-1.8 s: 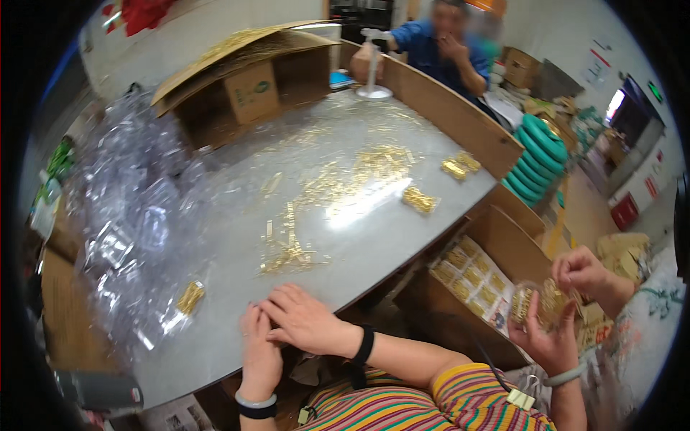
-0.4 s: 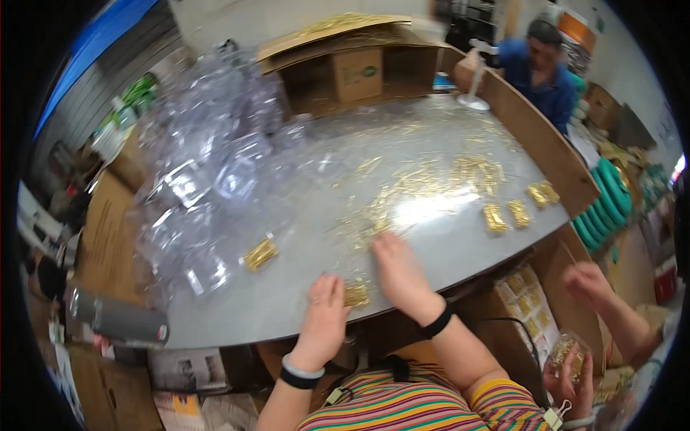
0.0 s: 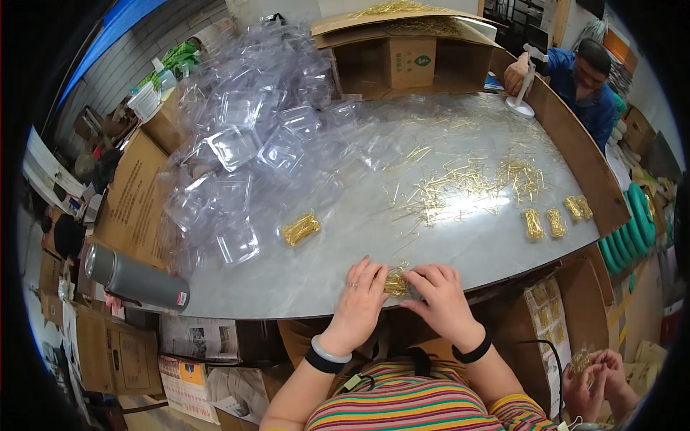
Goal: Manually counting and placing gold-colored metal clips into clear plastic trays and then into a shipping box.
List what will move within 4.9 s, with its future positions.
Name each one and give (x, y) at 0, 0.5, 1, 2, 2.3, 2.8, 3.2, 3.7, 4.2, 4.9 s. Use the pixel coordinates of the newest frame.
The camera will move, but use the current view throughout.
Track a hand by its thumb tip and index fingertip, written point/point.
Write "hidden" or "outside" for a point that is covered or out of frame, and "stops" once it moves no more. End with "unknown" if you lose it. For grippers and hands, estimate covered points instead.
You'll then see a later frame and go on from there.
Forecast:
left hand: (386, 297)/(385, 268) (384, 294)/(385, 264) (384, 294)/(386, 264) (384, 293)/(390, 263) (377, 288)/(378, 260) (360, 299)/(360, 263) (352, 304)/(338, 275) (340, 311)/(318, 285) (326, 301)/(318, 294) (321, 300)/(313, 292)
right hand: (410, 299)/(409, 273) (396, 285)/(399, 258) (397, 298)/(412, 259) (413, 276)/(409, 267) (382, 286)/(384, 260) (380, 294)/(377, 271) (359, 300)/(355, 282) (370, 297)/(365, 287) (546, 378)/(543, 378) (549, 365)/(555, 356)

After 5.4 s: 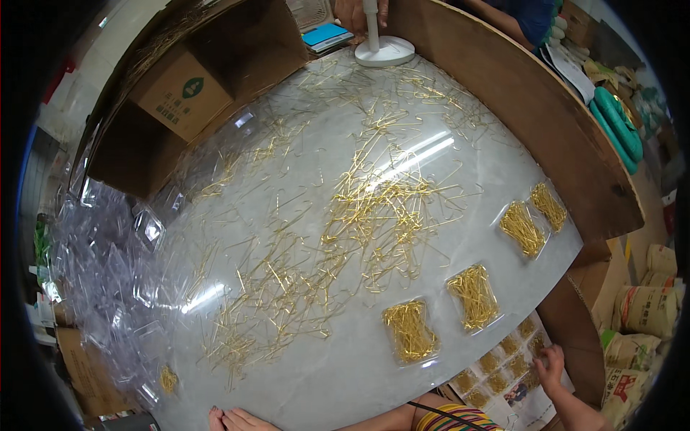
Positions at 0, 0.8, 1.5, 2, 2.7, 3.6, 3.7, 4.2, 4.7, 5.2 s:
bunch of gold metal clips: hidden hidden hidden (237, 413) hidden (235, 406) (227, 420) (227, 418) (241, 408) outside
clear plastic tray: (154, 377) (154, 377) (154, 377) (154, 377) (154, 377) (171, 402) (187, 416) outside outside outside
left hand: (229, 419)/(220, 406) (238, 420)/(224, 402) (245, 417)/(223, 399) (247, 424)/(219, 402) (250, 415)/(218, 396) (157, 406)/(166, 406) (172, 422)/(181, 425) outside/(214, 418) outside/(267, 425) outside
right hand: (538, 365)/(544, 354) outside/(229, 425) (247, 429)/(232, 417) (252, 417)/(231, 402) (264, 407)/(240, 394) (255, 408)/(233, 399) (252, 425)/(226, 421) outside (266, 411)/(242, 400) outside

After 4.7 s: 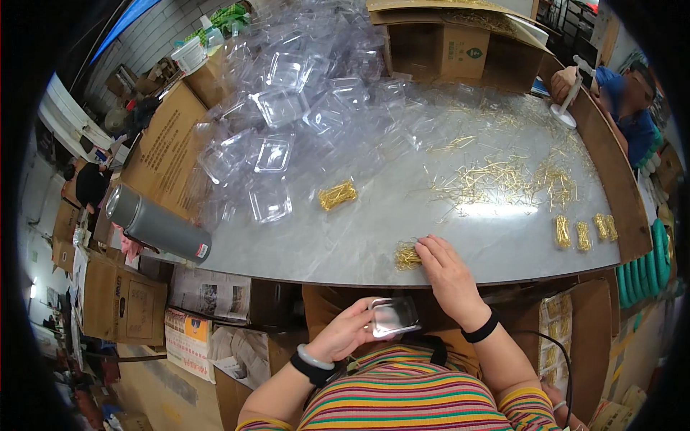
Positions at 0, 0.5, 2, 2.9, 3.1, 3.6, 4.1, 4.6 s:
bunch of gold metal clips: (410, 255) (393, 312) (407, 263) (401, 261) stops
clear plastic tray: (394, 316) (392, 313) (402, 263) (393, 260) stops
left hand: (374, 309)/(386, 299) (378, 308)/(391, 294) (402, 271)/(395, 239) (382, 268)/(375, 240) (384, 265)/(376, 240) (397, 270)/(394, 247) (400, 275)/(392, 250) (402, 275)/(393, 249)
right hand: (430, 268)/(421, 246) (417, 318)/(406, 300) (425, 247)/(427, 241) (387, 279)/(403, 245) (423, 281)/(440, 246) (595, 339)/(615, 332) (640, 328)/(648, 321) (568, 361)/(571, 360)

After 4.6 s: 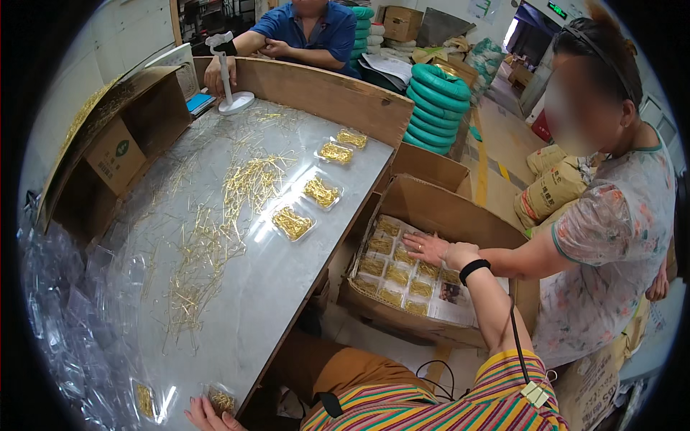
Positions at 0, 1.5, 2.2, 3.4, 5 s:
right hand: (448, 248)/(450, 243) (466, 238)/(466, 238) (462, 239)/(464, 240) (448, 245)/(446, 243) (458, 233)/(462, 209)

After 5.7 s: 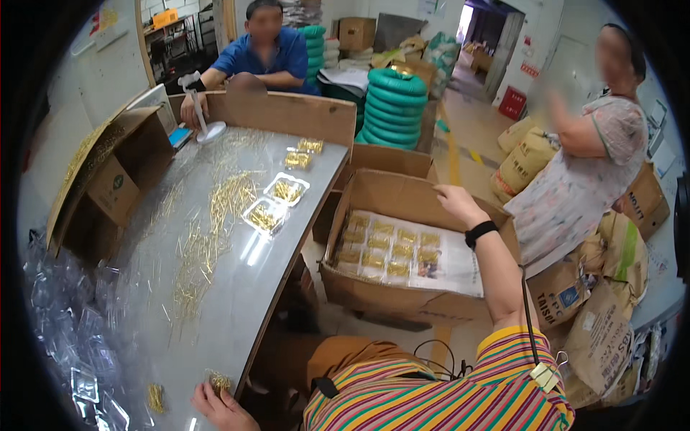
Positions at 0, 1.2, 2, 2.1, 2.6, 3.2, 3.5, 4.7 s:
clear plastic tray: (219, 381) (211, 388) (215, 388) (213, 390) (216, 383) (208, 388) stops
small cluster of gold metal clips: hidden hidden hidden hidden (195, 289) (198, 321) stops
left hand: (222, 389)/(206, 381) (215, 398)/(201, 388) (234, 392)/(199, 385) (234, 394)/(199, 387) (239, 388)/(203, 382) (238, 388)/(198, 382) (243, 391)/(202, 383) (243, 390)/(203, 380)
right hand: (438, 194)/(434, 191) (418, 122)/(424, 104) (431, 82)/(456, 72) (450, 74)/(466, 66) (221, 292)/(204, 276) (230, 381)/(208, 358) (224, 382)/(212, 364) (229, 375)/(224, 372)

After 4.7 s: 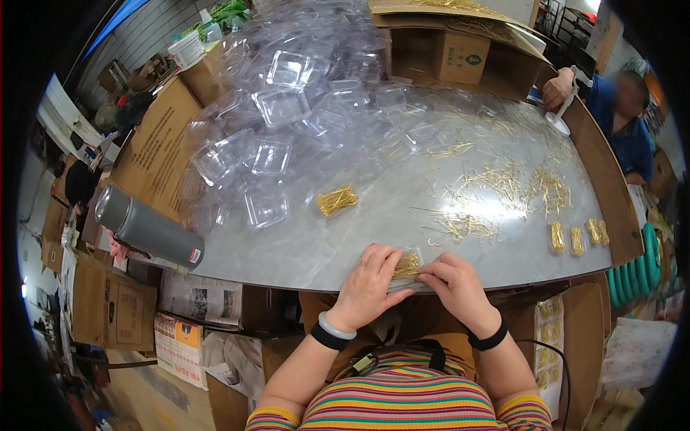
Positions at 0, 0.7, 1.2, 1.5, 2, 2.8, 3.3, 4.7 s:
bunch of gold metal clips: (406, 265) (405, 264) (404, 268) (399, 271) (391, 278) (360, 237) (353, 237) (353, 237)
clear plastic tray: (405, 267) (404, 266) (404, 271) (399, 274) (391, 281) (361, 238) (353, 238) (353, 238)
small cluster of gold metal clips: (466, 226) (466, 226) (466, 226) (466, 226) (466, 226) (449, 231) (437, 228) (451, 232)
left hand: (406, 292)/(400, 251) (403, 289)/(400, 251) (405, 291)/(400, 251) (400, 291)/(392, 245) (396, 291)/(391, 243) (385, 255)/(369, 217) (370, 266)/(369, 242) (395, 278)/(391, 252)
right hand: (424, 276)/(426, 271) (413, 276)/(419, 274) (403, 294)/(414, 255) (402, 283)/(409, 252) (393, 288)/(398, 254) (385, 256)/(406, 221) (389, 255)/(398, 231) (400, 271)/(407, 239)

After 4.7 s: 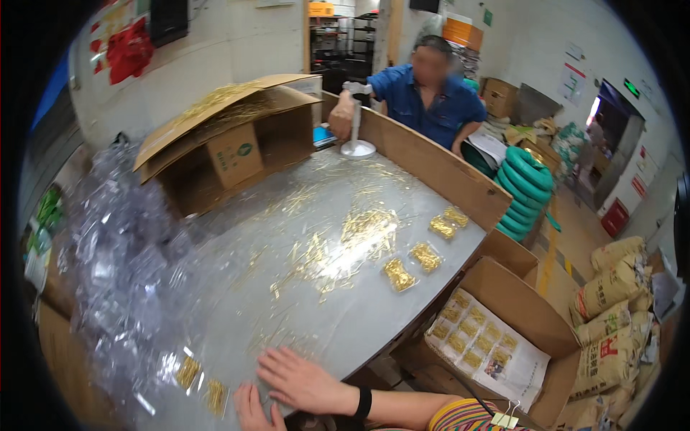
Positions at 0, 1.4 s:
small cluster of gold metal clips: (285, 347) (273, 364)
left hand: (274, 404)/(255, 387) (283, 403)/(277, 393)
right hand: (275, 395)/(260, 369) (294, 380)/(278, 363)

